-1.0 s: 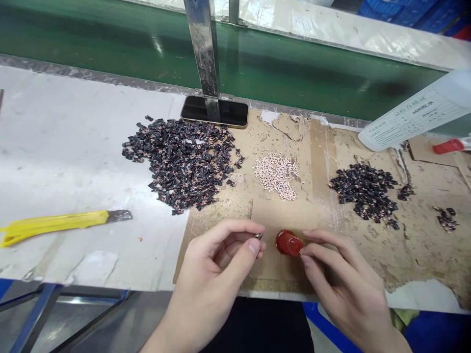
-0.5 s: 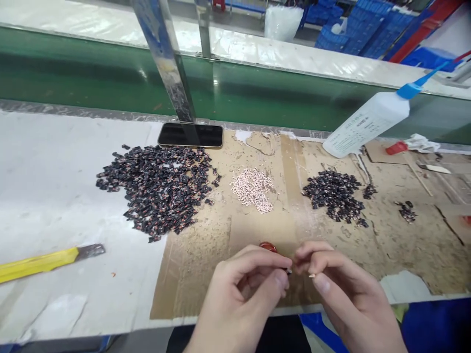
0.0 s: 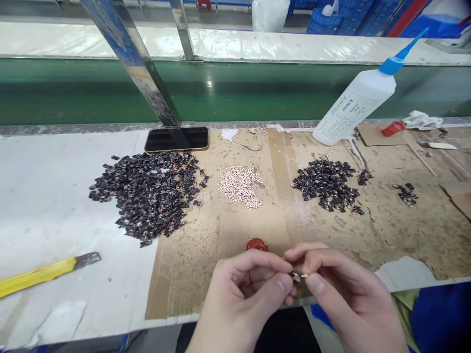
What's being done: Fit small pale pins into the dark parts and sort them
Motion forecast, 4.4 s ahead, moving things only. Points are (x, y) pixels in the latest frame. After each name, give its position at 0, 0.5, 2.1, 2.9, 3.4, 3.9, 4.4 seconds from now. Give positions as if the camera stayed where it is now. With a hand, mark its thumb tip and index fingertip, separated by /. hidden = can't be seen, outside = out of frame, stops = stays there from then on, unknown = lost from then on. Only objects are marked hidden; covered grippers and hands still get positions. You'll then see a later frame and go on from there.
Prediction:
small dark part: (296, 277) (299, 278) (295, 254) hidden hidden hidden hidden
small pale pin: hidden hidden hidden hidden hidden (247, 188) (274, 236)
left hand: (309, 276)/(293, 276) (313, 278)/(296, 278) (264, 243)/(262, 221) (173, 190)/(176, 189) (187, 215)/(187, 206) (188, 213)/(189, 202) (245, 247)/(258, 243)
right hand: (302, 273)/(303, 282) (304, 275)/(306, 285) (307, 250)/(304, 247) (257, 198)/(249, 194) (247, 192)/(239, 198) (254, 190)/(248, 190) (268, 243)/(277, 231)

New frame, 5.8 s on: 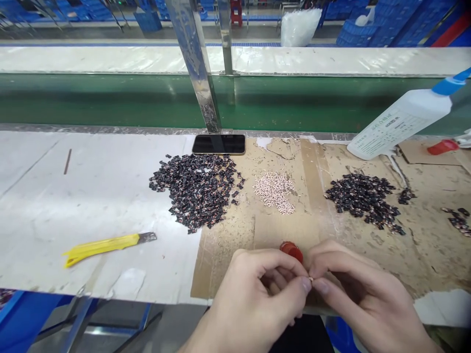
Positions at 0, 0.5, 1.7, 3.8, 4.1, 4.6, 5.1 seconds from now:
small dark part: hidden (262, 254) (314, 268) hidden (347, 215) hidden hidden
small pale pin: (311, 279) (309, 265) (334, 272) hidden hidden hidden hidden
left hand: (311, 278)/(315, 294) (266, 261)/(268, 255) (315, 269)/(312, 267) (325, 272)/(303, 248) (223, 195)/(223, 192) (217, 195)/(225, 193) (224, 194)/(219, 190)
right hand: (312, 279)/(312, 288) (316, 269)/(312, 267) (331, 269)/(331, 278) (332, 274)/(325, 267) (358, 224)/(347, 221) (281, 199)/(272, 197) (281, 195)/(272, 197)

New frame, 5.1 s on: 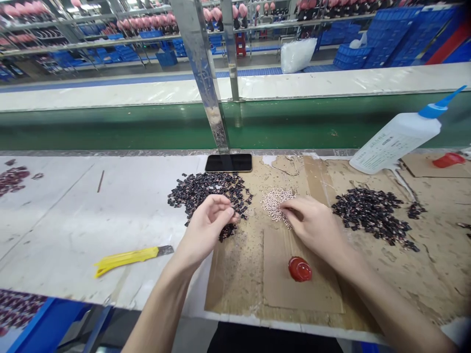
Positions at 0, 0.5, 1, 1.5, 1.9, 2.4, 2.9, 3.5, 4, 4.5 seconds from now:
small dark part: (235, 215) hidden hidden hidden hidden hidden (271, 262) (272, 259) (319, 287) (325, 294)
small pale pin: hidden (324, 236) (322, 247) (319, 260) (317, 271) (320, 289) (312, 279) (313, 279) (334, 290) (332, 294)
left hand: (234, 209)/(230, 206) (280, 239)/(277, 237) (314, 269)/(328, 267) (310, 270)/(319, 278) (312, 275)/(322, 290) (315, 288)/(323, 304) (274, 267)/(276, 263) (274, 267)/(275, 259) (326, 299)/(323, 286) (331, 297)/(328, 293)
right hand: (286, 210)/(278, 212) (325, 240)/(327, 234) (319, 271)/(331, 259) (315, 267)/(318, 264) (317, 274)/(314, 275) (322, 288)/(320, 295) (321, 282)/(313, 279) (321, 284)/(313, 279) (333, 289)/(332, 296) (333, 292)/(333, 303)

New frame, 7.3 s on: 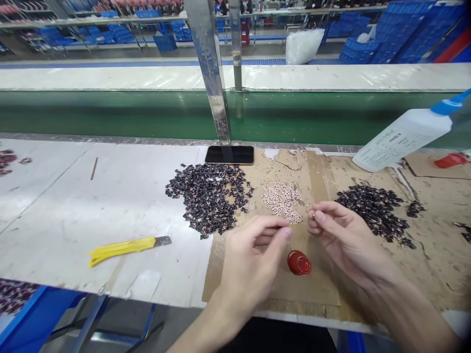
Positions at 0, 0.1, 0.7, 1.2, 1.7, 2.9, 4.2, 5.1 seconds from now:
small dark part: hidden hidden hidden hidden hidden (269, 257) (329, 291) (341, 296)
small pale pin: (313, 214) (314, 221) (314, 236) (315, 244) (326, 275) (309, 272) (337, 295) hidden
left hand: (289, 230)/(293, 228) (302, 231)/(309, 229) (304, 240)/(316, 236) (309, 248)/(320, 255) (314, 277)/(327, 282) (264, 261)/(273, 250) (331, 290)/(326, 288) (343, 292)/(306, 300)
right hand: (310, 213)/(308, 212) (314, 218)/(313, 219) (310, 242)/(318, 227) (317, 250)/(318, 251) (322, 273)/(326, 283) (314, 278)/(311, 273) (333, 290)/(336, 301) unknown

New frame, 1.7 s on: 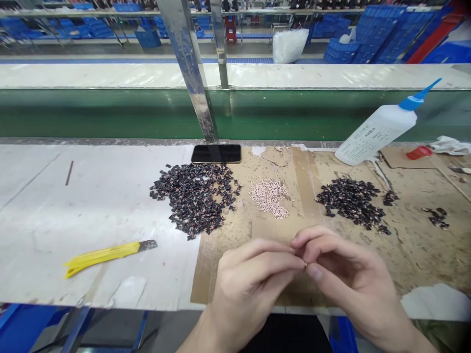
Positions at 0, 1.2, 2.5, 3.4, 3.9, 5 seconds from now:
small dark part: hidden (255, 252) (310, 279) (319, 283) hidden hidden
small pale pin: (305, 265) (295, 263) (317, 282) hidden hidden hidden
left hand: (296, 267)/(307, 271) (251, 256)/(259, 245) (312, 278)/(307, 277) (320, 279)/(289, 290) (242, 197)/(249, 190) (235, 216)/(229, 213)
right hand: (303, 262)/(305, 272) (300, 269)/(296, 264) (315, 278)/(317, 288) unknown

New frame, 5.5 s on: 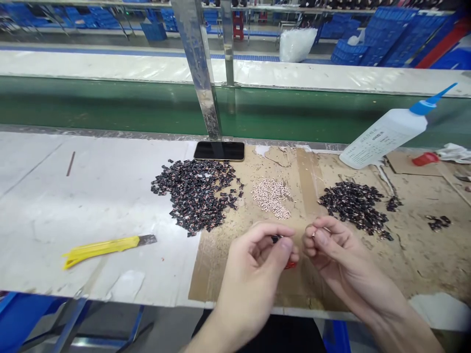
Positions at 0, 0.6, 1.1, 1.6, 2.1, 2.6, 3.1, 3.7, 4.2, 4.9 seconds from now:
small dark part: (276, 238) hidden hidden hidden hidden (268, 264) (302, 276) (306, 282) (306, 287) hidden
small pale pin: (314, 233) (309, 249) (304, 265) (301, 266) (298, 267) (295, 266) (317, 281) (313, 284) (309, 288) hidden
left hand: (291, 240)/(295, 239) (294, 255)/(305, 244) (300, 257)/(299, 275) (318, 278)/(306, 284) (272, 270)/(271, 266) (267, 267)/(272, 265) (300, 272)/(289, 273) (305, 280)/(289, 286) (304, 283)/(282, 293) (327, 288)/(303, 278)
right hand: (312, 233)/(314, 226) (302, 252)/(309, 240) (302, 268)/(304, 268) (311, 280)/(309, 288) (305, 270)/(301, 269) (302, 269)/(298, 267) (318, 277)/(320, 286) (314, 282)/(315, 292) (310, 292)/(311, 286) (318, 302)/(315, 295)

